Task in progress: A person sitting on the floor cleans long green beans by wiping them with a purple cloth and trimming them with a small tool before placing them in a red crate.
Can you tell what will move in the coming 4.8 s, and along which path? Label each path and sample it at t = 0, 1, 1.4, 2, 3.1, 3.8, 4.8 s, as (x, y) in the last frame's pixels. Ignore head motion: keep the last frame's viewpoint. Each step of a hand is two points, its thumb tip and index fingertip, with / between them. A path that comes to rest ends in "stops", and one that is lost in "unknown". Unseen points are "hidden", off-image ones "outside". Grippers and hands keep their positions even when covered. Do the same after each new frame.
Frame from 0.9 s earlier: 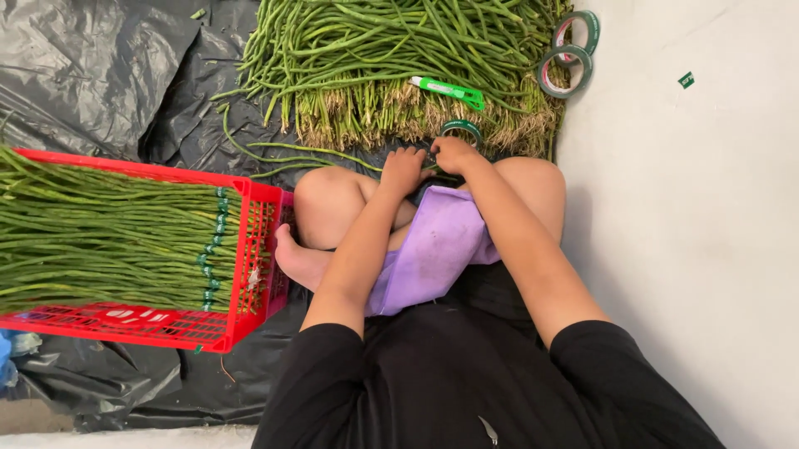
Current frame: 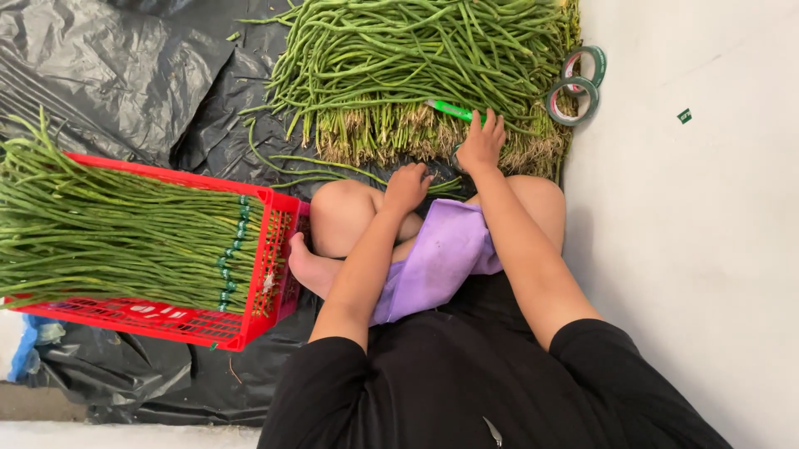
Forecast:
left hand: (431, 178)/(424, 176) (430, 179)/(424, 176) (429, 181)/(423, 179) (416, 155)/(417, 157) (413, 155)/(418, 152) (420, 162)/(419, 159) (417, 159)/(417, 160)
right hand: (470, 142)/(478, 112) (476, 138)/(480, 111) (474, 133)/(475, 113) (436, 146)/(432, 142) (423, 168)/(418, 162) (427, 174)/(424, 172) (439, 177)/(438, 178)

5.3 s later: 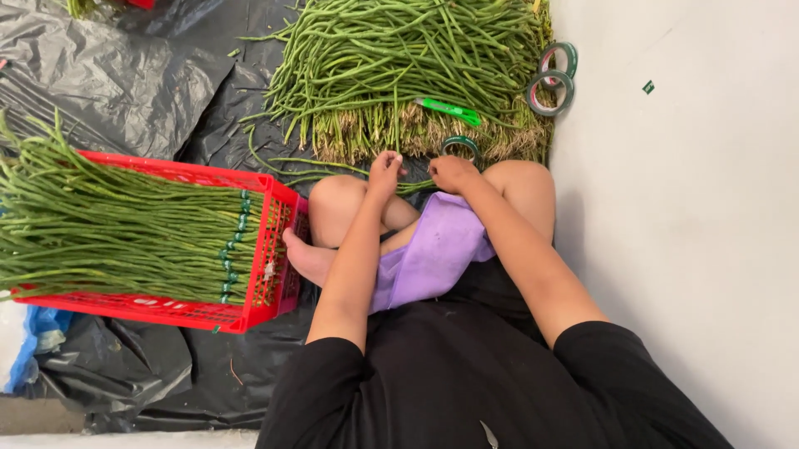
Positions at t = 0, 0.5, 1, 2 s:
left hand: (400, 156)/(401, 157) (399, 158)/(399, 161) (393, 164)/(392, 163) (417, 168)/(423, 161)
right hand: (434, 175)/(436, 179) (438, 175)/(440, 178) (445, 166)/(437, 143) (420, 182)/(423, 170)

